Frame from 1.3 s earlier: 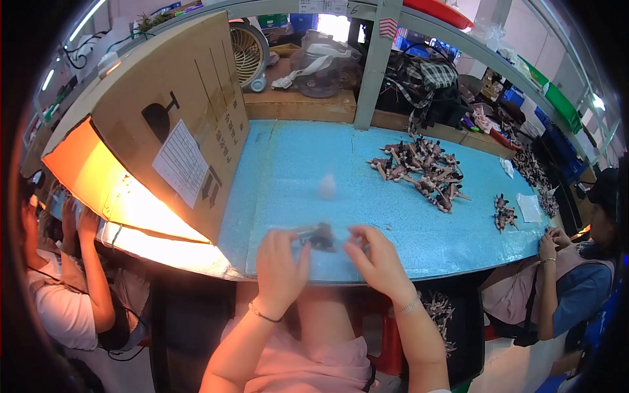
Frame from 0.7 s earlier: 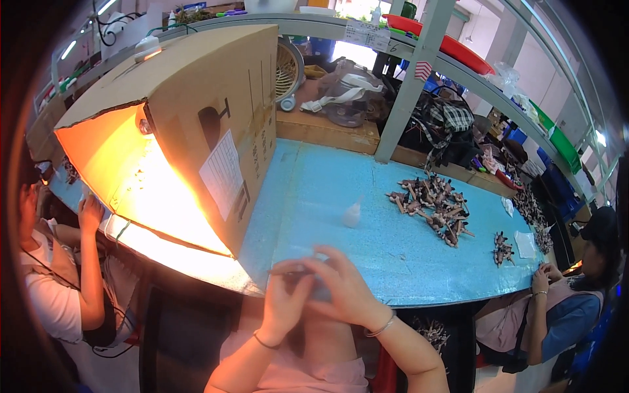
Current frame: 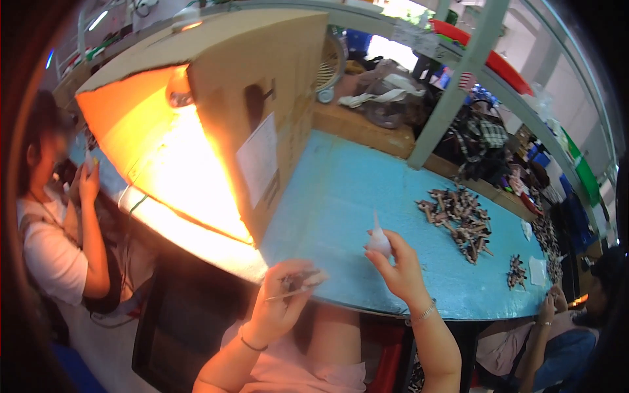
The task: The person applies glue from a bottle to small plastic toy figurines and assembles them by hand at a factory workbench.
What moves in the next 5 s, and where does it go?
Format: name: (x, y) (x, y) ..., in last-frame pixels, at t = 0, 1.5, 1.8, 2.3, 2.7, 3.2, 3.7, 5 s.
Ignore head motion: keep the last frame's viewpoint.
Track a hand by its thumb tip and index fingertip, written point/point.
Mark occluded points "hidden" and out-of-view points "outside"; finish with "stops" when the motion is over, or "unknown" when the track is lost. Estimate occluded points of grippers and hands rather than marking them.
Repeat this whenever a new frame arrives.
white glue bottle with thin nozzle: (378, 242) (407, 333) (408, 336) (412, 343) (418, 344) (415, 346) (419, 338) (413, 237)
brown toy figurine with sword: (300, 280) (311, 299) (311, 299) (311, 301) (305, 302) (304, 302) (305, 305) (281, 300)
left hand: (306, 286)/(299, 266) (313, 309)/(296, 304) (310, 308)/(295, 305) (314, 306)/(295, 302) (316, 316)/(294, 299) (317, 314)/(292, 296) (319, 319)/(292, 298) (291, 309)/(278, 288)
right hand: (370, 252)/(377, 239) (382, 364)/(409, 322) (387, 372)/(411, 324) (389, 374)/(410, 333) (402, 379)/(418, 333) (386, 375)/(410, 333) (411, 373)/(424, 323) (409, 242)/(415, 232)

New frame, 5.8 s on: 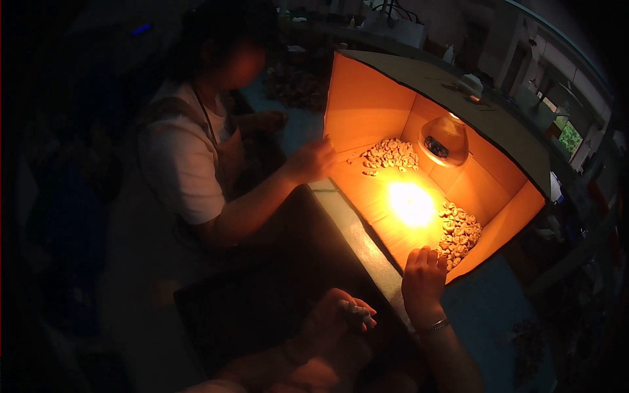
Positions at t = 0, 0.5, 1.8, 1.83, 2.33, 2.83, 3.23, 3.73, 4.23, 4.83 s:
brown toy figurine with sword: (356, 313) (360, 310) (443, 372) (443, 372) (440, 358) (429, 357) (436, 369) (452, 379) (459, 381) (462, 383)
small beige plastic toy part: hidden hidden hidden hidden (452, 354) (439, 352) (448, 361) (461, 369) (464, 370) (469, 369)
left hand: (333, 313)/(352, 299) (352, 317)/(358, 299) (439, 377)/(438, 366) (440, 377)/(438, 365) (433, 367)/(441, 350) (427, 365)/(430, 350) (433, 384)/(438, 355) outside/(461, 362) outside/(465, 352) (447, 391)/(469, 358)
right hand: (412, 267)/(417, 261) (422, 260)/(425, 260) (454, 373)/(460, 365) (454, 373)/(459, 365) (452, 369)/(463, 363) (435, 374)/(455, 357) (432, 377)/(458, 360) outside/(462, 364) outside/(459, 362) outside/(468, 372)

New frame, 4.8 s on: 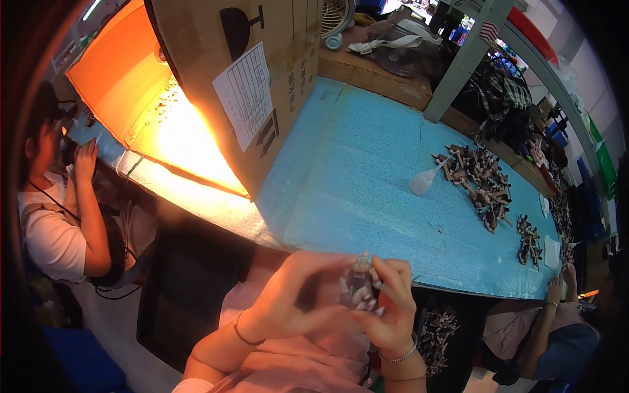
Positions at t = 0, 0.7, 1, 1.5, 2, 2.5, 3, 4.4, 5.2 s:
white glue bottle with thin nozzle: (423, 182) (423, 182) (423, 182) (423, 182) (423, 182) (423, 182) (416, 189) (466, 277) (475, 298)
brown toy figurine with sword: (361, 288) (360, 294) (363, 300) (440, 338) hidden hidden hidden hidden hidden
brown toy figurine with sword: hidden hidden hidden hidden hidden hidden hidden (415, 249) (356, 258)
pile of brown toy figurines: (479, 181) (479, 181) (479, 181) (479, 181) (479, 181) (476, 179) (447, 171) (427, 167) (427, 167)
small beige plastic toy part: (362, 263) (358, 279) (363, 286) hidden hidden hidden hidden hidden hidden
left hand: (346, 307)/(339, 251) (340, 306)/(351, 281) (346, 310)/(359, 289) outside unknown
right hand: (346, 313)/(365, 267) (353, 318)/(336, 302) (353, 327)/(334, 308) (430, 349)/(439, 334) (499, 276)/(505, 266) (493, 185)/(493, 181) (460, 186)/(462, 172) (461, 278)/(469, 266) (479, 311)/(479, 283)

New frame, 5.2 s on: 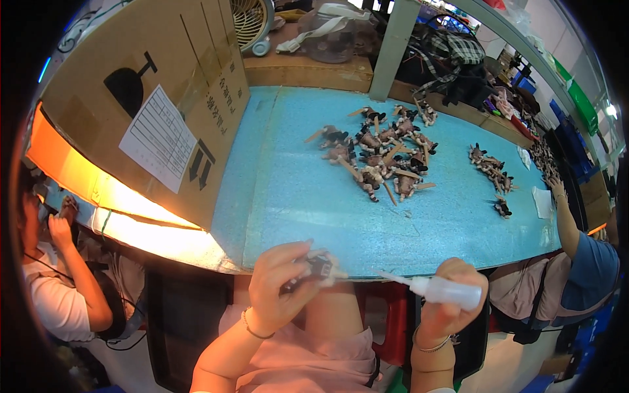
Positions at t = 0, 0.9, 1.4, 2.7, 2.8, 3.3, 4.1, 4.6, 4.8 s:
white glue bottle with thin nozzle: (447, 292) (420, 329) (425, 335) (429, 320) (428, 320) (421, 320) (349, 210) (317, 188) (317, 188)
brown toy figurine with sword: (313, 269) (321, 277) (315, 276) (305, 275) (305, 275) (304, 279) (269, 292) (185, 306) (161, 314)
left hand: (315, 277)/(304, 258) (316, 282)/(306, 283) (310, 281)/(301, 279) (311, 287)/(291, 269) (311, 288)/(291, 269) (308, 288)/(290, 271) (285, 301)/(262, 284) (197, 313)/(182, 300) (161, 318)/(154, 306)
right hand: (452, 308)/(453, 271) (402, 362)/(425, 316) (416, 374)/(431, 324) (415, 362)/(432, 308) (415, 363)/(432, 307) (412, 358)/(429, 305) (345, 219)/(353, 202) (224, 265)/(205, 239) (180, 211)/(174, 196)

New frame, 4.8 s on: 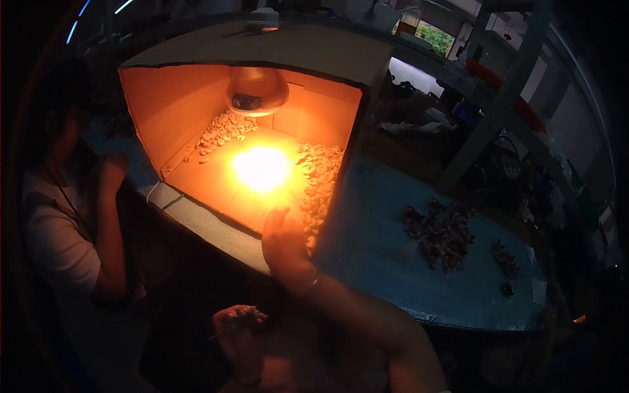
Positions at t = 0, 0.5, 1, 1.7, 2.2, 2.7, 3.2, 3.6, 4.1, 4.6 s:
brown toy figurine with sword: (244, 318) (256, 316) (365, 318) (381, 329) (369, 322) (368, 317) (373, 312) (378, 305) (414, 324) (415, 320)
small beige plastic toy part: hidden hidden (378, 304) (384, 319) (378, 315) (381, 308) (386, 303) (388, 293) (414, 309) (416, 306)
left hand: (245, 322)/(235, 309) (256, 324)/(248, 307) (359, 332)/(354, 312) (373, 341)/(367, 324) (372, 336)/(365, 315) (367, 327)/(362, 313) (372, 325)/(370, 308) (383, 317)/(373, 300) (414, 346)/(412, 302) (415, 345)/(409, 299)
right hand: (278, 232)/(275, 216) (275, 258)/(272, 255) (385, 299)/(383, 289) (394, 319)/(400, 313) (401, 323)/(408, 311) (394, 320)/(398, 314) (399, 315)/(406, 303) (389, 319)/(401, 293) (411, 346)/(414, 303) (412, 338)/(410, 306)

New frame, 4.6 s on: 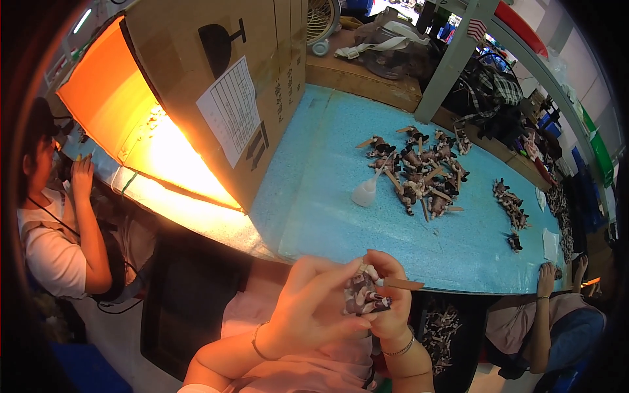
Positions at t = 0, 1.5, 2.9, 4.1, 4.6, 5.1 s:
white glue bottle with thin nozzle: (365, 193) (365, 193) (365, 193) (365, 193) (365, 193) (399, 226)
brown toy figurine with sword: (364, 293) (370, 308) (383, 303) hidden hidden hidden
brown toy figurine with sword: hidden hidden hidden (415, 245) (351, 249) (322, 240)
small beige plastic toy part: (367, 272) (368, 293) hidden hidden hidden hidden
left hand: (365, 328)/(352, 264) (357, 335)/(351, 268) (370, 324)/(384, 298) (405, 260)/(417, 229) (349, 260)/(357, 244) (307, 245)/(327, 227)
right hand: (358, 319)/(362, 270) (361, 332)/(374, 283) (379, 334)/(373, 318) (441, 286)/(447, 272) (372, 206)/(382, 178) (386, 238)/(394, 224)

